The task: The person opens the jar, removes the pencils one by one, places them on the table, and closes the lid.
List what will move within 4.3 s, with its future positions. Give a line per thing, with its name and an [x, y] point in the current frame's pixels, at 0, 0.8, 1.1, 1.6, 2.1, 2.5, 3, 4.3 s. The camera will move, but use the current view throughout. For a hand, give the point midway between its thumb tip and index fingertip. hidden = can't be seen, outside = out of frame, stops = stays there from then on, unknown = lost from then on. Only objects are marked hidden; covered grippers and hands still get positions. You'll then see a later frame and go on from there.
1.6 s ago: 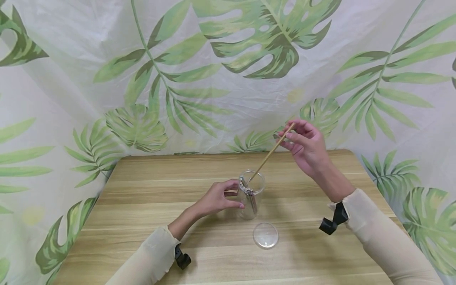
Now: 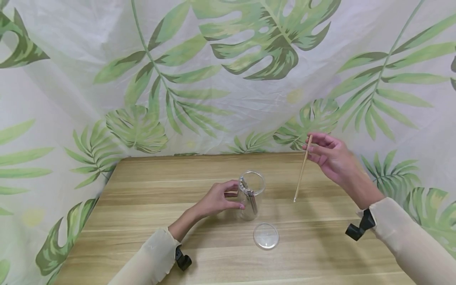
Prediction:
yellow pencil: [303, 168] [296, 193] [294, 200] [291, 206] [287, 209] [285, 211] [283, 213] [282, 214]
right hand: [298, 142] [281, 167] [276, 173] [274, 180] [269, 184] [268, 187] [266, 189] [264, 192]

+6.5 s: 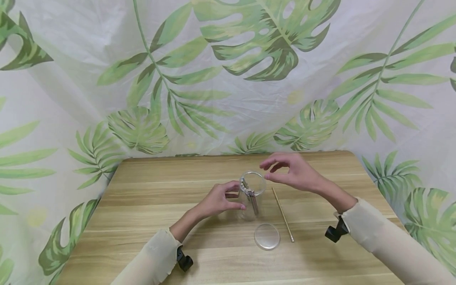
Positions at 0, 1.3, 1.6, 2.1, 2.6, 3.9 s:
right hand: [254, 172] [239, 178] [237, 179] [236, 180] stops

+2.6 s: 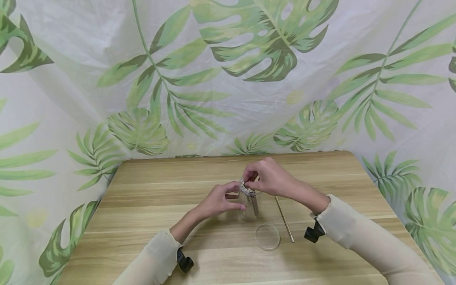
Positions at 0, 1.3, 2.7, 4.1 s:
right hand: [237, 183] [236, 184] [235, 178] [243, 164]

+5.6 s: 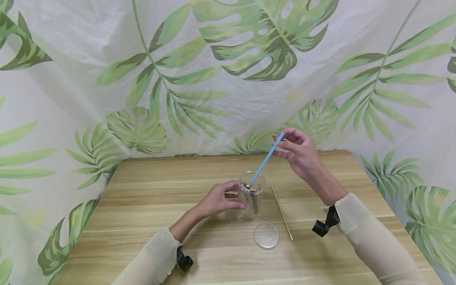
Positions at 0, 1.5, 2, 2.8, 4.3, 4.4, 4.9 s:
blue pencil: [266, 162] [299, 184] [296, 202] [292, 210] stops
right hand: [271, 140] [287, 157] [280, 176] [276, 186] [275, 190] [274, 190] [276, 180]

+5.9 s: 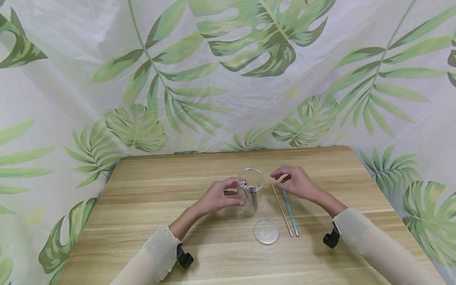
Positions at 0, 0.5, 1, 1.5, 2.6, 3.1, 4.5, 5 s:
right hand: [264, 180] [262, 178] [259, 174] [252, 177] [243, 183] [240, 185] [240, 178] [245, 171]

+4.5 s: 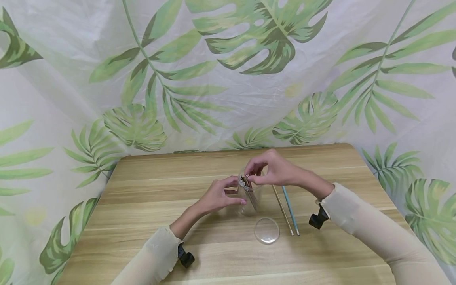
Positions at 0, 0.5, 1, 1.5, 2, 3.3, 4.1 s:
red pencil: [252, 192] [253, 188] [255, 181] [258, 175] [265, 161] [295, 152] [307, 180]
right hand: [239, 177] [245, 170] [249, 159] [254, 155] [264, 137] [295, 126] [294, 154]

